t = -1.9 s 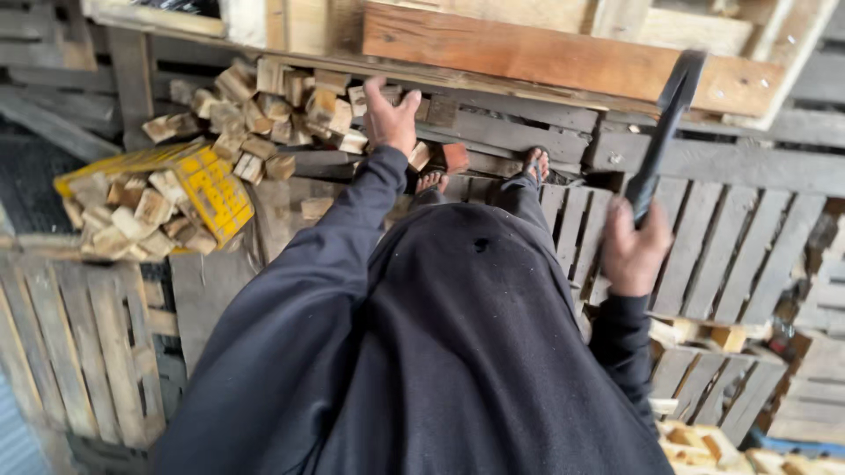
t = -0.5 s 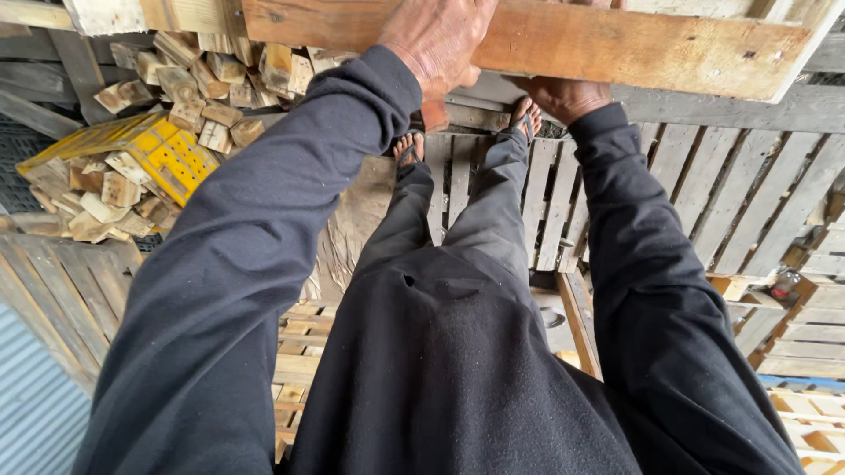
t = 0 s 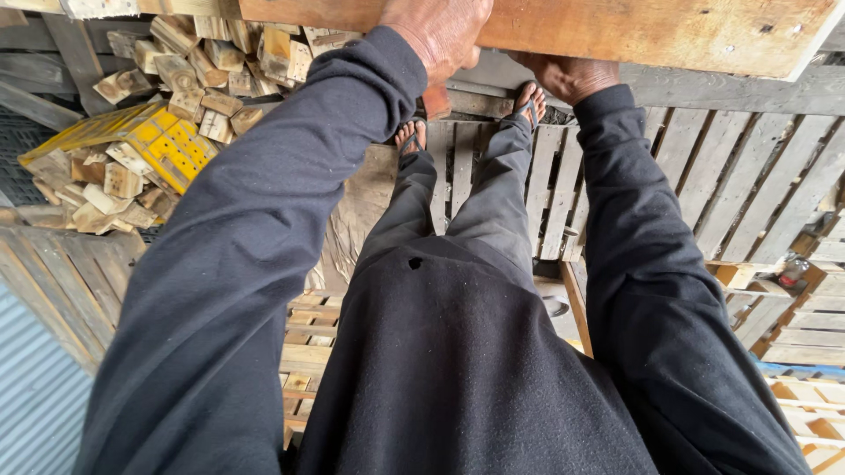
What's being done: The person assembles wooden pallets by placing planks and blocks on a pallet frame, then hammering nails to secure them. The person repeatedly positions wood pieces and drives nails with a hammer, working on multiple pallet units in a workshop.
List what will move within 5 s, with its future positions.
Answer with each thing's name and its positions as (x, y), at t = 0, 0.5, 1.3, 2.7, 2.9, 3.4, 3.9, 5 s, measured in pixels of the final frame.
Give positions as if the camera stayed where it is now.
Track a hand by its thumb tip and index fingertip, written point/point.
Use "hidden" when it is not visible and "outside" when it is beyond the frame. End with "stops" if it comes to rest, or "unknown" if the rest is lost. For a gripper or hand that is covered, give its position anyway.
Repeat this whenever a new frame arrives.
claw hammer with black handle: hidden hidden outside (596, 124) (637, 122) outside outside outside
reddish-brown plank with blocks: (528, 24) (532, 11) outside (522, 6) stops
handful of steel nails: hidden hidden (492, 94) outside outside outside outside hidden
right hand: (505, 54)/(519, 18) (508, 79)/(542, 17) outside (564, 179)/(561, 191) (578, 193)/(569, 194) (711, 303)/(674, 257) outside (736, 257)/(703, 215)

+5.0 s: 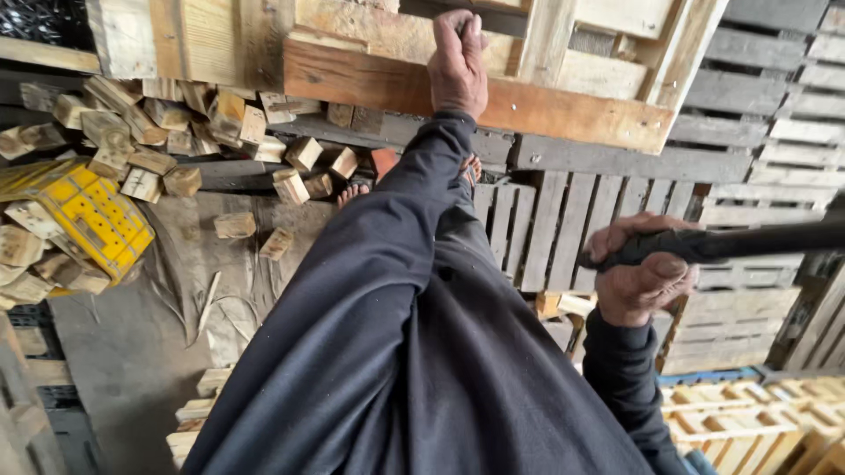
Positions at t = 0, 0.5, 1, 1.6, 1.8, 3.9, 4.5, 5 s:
claw hammer with black handle: (753, 241) (610, 179) (512, 159) (521, 159) (531, 157) (763, 297) (765, 329) (519, 149)
left hand: (475, 24)/(469, 23) (471, 18)/(462, 19) (437, 18)/(442, 43) (477, 91)/(474, 87) (476, 100)/(476, 93) (457, 8)/outside (445, 1)/(444, 7) outside
right hand: (652, 265)/(625, 242) (557, 234)/(550, 223) (507, 206)/(502, 215) (511, 204)/(510, 209) (526, 218)/(523, 229) (694, 328)/(664, 256) (668, 300)/(646, 264) (524, 202)/(525, 211)

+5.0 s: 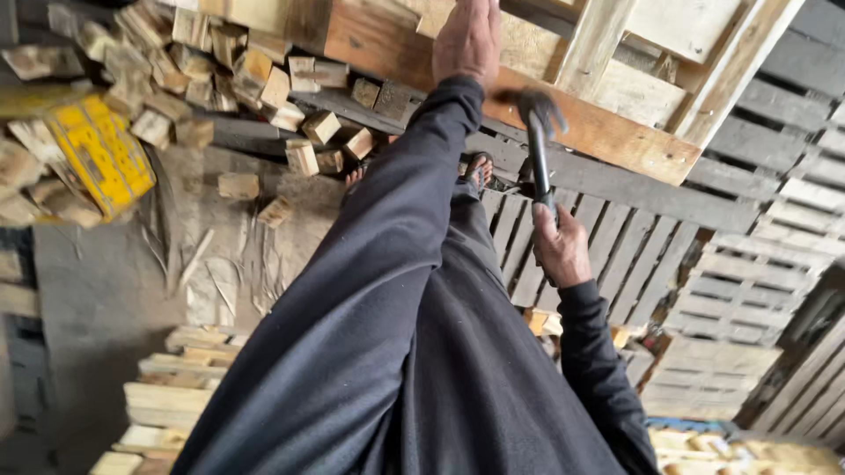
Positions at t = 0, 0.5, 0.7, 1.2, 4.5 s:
claw hammer with black handle: (540, 161) outside (624, 4) (624, 4) hidden
reddish-brown plank with blocks: (518, 100) (511, 87) (514, 96) (526, 108) (487, 77)
handful of steel nails: hidden (302, 31) (305, 41) (330, 37) hidden
left hand: outside (319, 2)/outside (328, 22)/(317, 27) (355, 36)/(346, 40) (278, 34)/(287, 36)
right hand: (539, 211)/(538, 220) (655, 53)/(680, 31) (516, 168)/(514, 147) (403, 78)/(427, 30) (389, 84)/(396, 73)

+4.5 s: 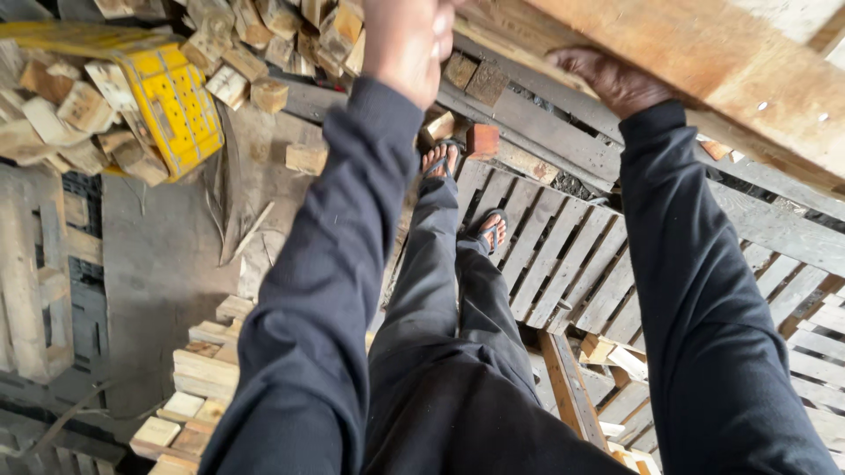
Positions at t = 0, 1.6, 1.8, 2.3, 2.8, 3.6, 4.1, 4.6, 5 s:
claw hammer with black handle: hidden outside (660, 210) (643, 161) (672, 122) (628, 145) outside outside (809, 70)
reddish-brown plank with blocks: (700, 59) (763, 94) (777, 99) (778, 107) (776, 106) (777, 95) (778, 87) (765, 78) (758, 70)
right hand: (550, 59)/(554, 46) (799, 263)/(801, 245) (603, 293)/(604, 286) (609, 221)/(606, 229) (645, 206)/(637, 206) (606, 217)/(597, 228) (820, 295)/(767, 260) outside/(834, 229) (784, 179)/(726, 206)

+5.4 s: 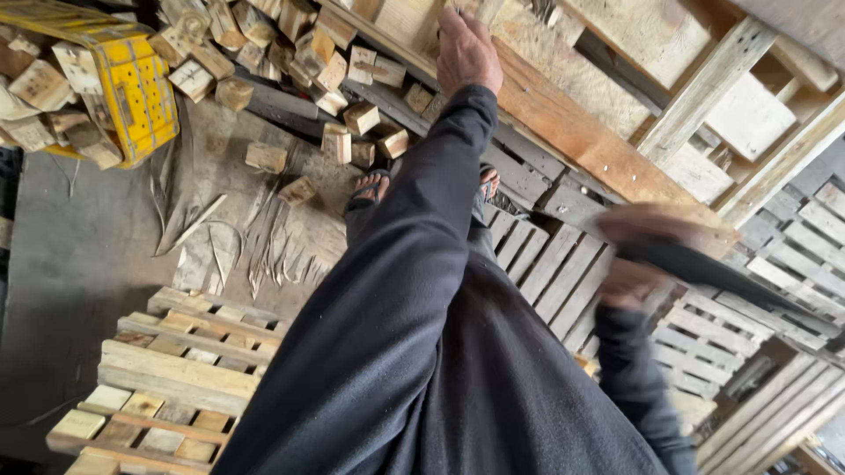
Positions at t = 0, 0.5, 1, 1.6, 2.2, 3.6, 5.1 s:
claw hammer with black handle: (726, 277) (730, 254) (548, 169) (553, 169) (555, 167) (556, 140) hidden
left hand: (470, 11)/(460, 15) (469, 13)/(464, 11) outside (494, 49)/(494, 39) (504, 48)/(506, 39) (477, 95)/(507, 15) (479, 95)/(514, 25)
right hand: (649, 258)/(639, 240) (609, 242)/(610, 210) (532, 214)/(528, 221) (530, 209)/(523, 213) (542, 216)/(536, 221) (551, 191)/(546, 205) (764, 218)/(717, 205)

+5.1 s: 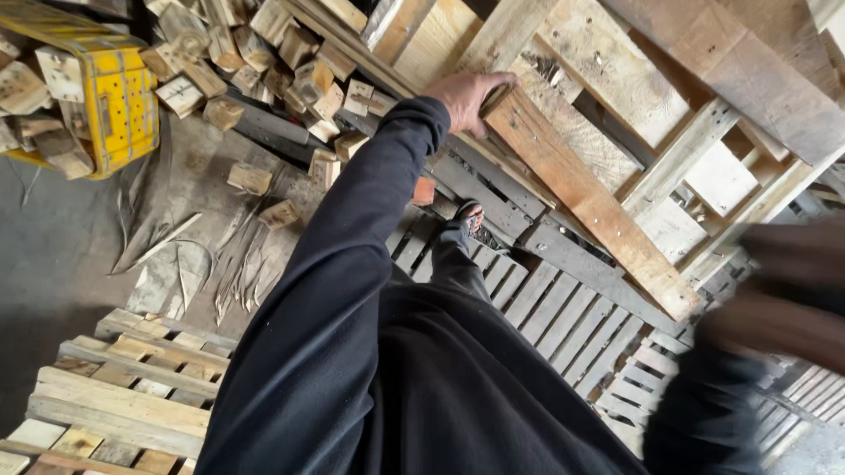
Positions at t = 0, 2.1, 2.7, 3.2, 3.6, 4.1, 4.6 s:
reddish-brown plank with blocks: (589, 205) (569, 177) (390, 197) (306, 321) (288, 381) outside (150, 448)
left hand: (479, 140)/(514, 81) outside (356, 237)/(326, 207) (281, 398)/(256, 417) (301, 394)/(242, 395) outside outside
right hand: (750, 272)/(707, 257) (564, 220)/(595, 175) (425, 253)/(422, 207) (358, 329)/(318, 299) (314, 386)/(264, 368) outside outside

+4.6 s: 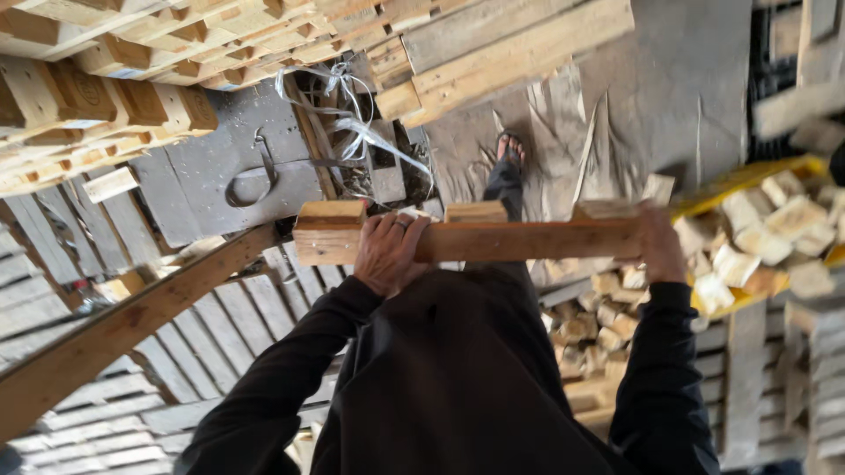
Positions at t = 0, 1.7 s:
reddish-brown plank with blocks: (482, 241) (471, 21)
left hand: (430, 268)/(425, 219) (332, 64)/(332, 75)
right hand: (657, 207)/(645, 205) outside

